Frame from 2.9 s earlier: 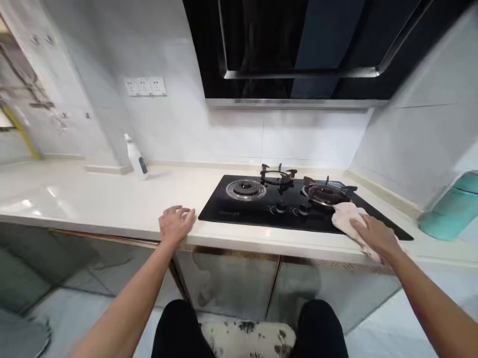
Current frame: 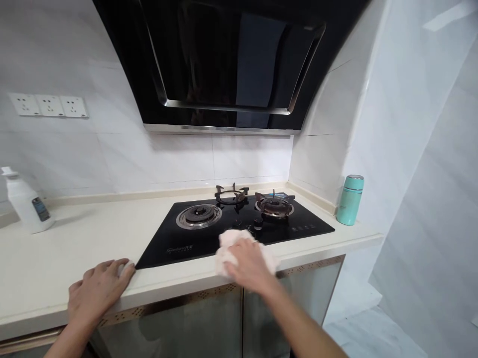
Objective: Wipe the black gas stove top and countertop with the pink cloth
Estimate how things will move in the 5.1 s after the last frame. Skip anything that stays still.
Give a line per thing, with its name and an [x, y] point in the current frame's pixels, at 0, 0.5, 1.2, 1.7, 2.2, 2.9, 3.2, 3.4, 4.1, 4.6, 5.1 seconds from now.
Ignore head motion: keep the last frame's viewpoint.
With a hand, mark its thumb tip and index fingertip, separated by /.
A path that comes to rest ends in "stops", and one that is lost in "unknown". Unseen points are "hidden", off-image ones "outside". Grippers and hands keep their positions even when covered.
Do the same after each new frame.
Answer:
pink cloth: [242, 253] [238, 257] [235, 261] [150, 282] [220, 269] [264, 257] [231, 258] [240, 269] [225, 296] [87, 342] [76, 342]
left hand: [127, 265]/[128, 260] [123, 267]/[124, 265] [128, 268]/[127, 265] [111, 271]/[117, 264] [116, 270]/[119, 269] [143, 262]/[143, 257] [231, 272]/[233, 251] [241, 282]/[236, 257] [242, 290]/[234, 262] [111, 318]/[103, 290] [81, 290]/[69, 295]
right hand: [226, 265]/[227, 253] [229, 259]/[229, 250] [224, 261]/[224, 251] [120, 299]/[123, 270] [212, 271]/[212, 256] [256, 263]/[259, 252] [222, 292]/[219, 262] [276, 241]/[271, 232] [279, 239]/[278, 232] stops

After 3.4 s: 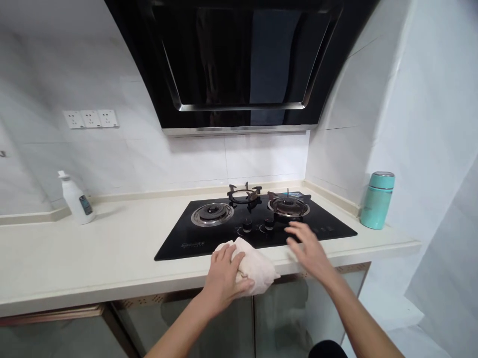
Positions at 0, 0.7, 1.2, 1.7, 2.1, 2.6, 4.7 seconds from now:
pink cloth: [249, 266] [234, 291] [117, 316] [108, 315] [90, 256] [134, 285] [103, 289]
left hand: [250, 279]/[245, 254] [251, 288]/[243, 259] [135, 299]/[129, 274] [111, 272]/[103, 275] [98, 207]/[87, 216] [150, 246]/[140, 252] [94, 315]/[106, 270]
right hand: [286, 240]/[281, 231] [291, 239]/[291, 232] stops

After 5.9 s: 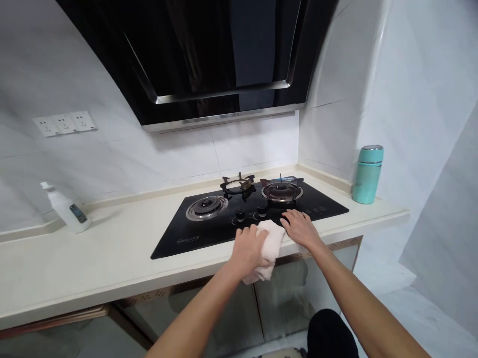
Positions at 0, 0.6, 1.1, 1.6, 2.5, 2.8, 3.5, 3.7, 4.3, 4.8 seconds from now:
pink cloth: [265, 250] [266, 247] [274, 246] [346, 225] [244, 253] [310, 240] [340, 229] [331, 209] [308, 214] [278, 233]
left hand: [270, 264]/[266, 234] [248, 249]/[247, 227] [198, 240]/[196, 236] stops
right hand: [283, 220]/[282, 216] [259, 239]/[258, 230] [261, 228]/[263, 218] [337, 199]/[339, 197] [238, 260]/[240, 239] [318, 229]/[315, 216] [343, 196]/[339, 196] [328, 182]/[326, 179] [298, 210]/[297, 209] [278, 224]/[282, 230]

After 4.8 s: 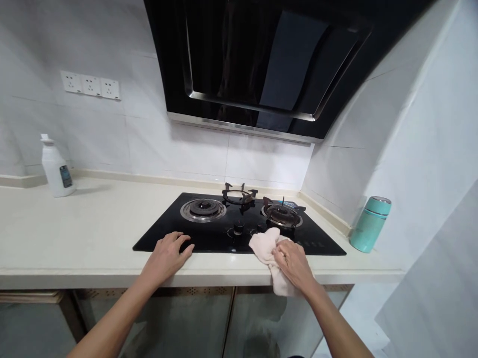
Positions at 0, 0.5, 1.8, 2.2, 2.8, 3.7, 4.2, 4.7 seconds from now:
pink cloth: [275, 257] [359, 263] [330, 275] [313, 276] [283, 277] [280, 263] [225, 261] [243, 260]
right hand: [277, 247]/[278, 255] [367, 259]/[364, 256] [339, 276]/[335, 267] unknown

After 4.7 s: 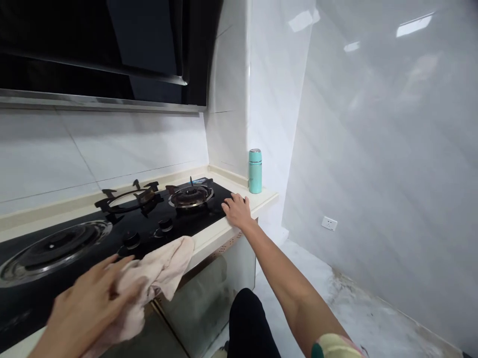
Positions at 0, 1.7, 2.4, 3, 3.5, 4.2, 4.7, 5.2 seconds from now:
pink cloth: [146, 283] hidden [187, 275] outside outside [59, 338] [71, 283] [86, 269]
right hand: [222, 206]/[222, 204] [223, 214]/[228, 207] [224, 214]/[230, 211] [226, 213]/[232, 212] [226, 214]/[231, 214] stops

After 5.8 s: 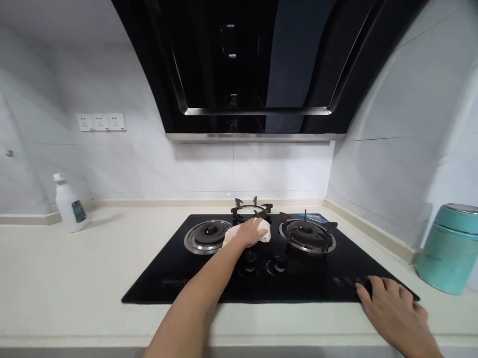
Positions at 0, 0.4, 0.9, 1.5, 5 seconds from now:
pink cloth: [249, 233] [253, 232] [228, 249] [146, 271] [178, 278]
left hand: [266, 231]/[262, 220] [274, 237]/[264, 224] [247, 249]/[246, 237] [159, 265]/[158, 251] [196, 271]/[196, 253]

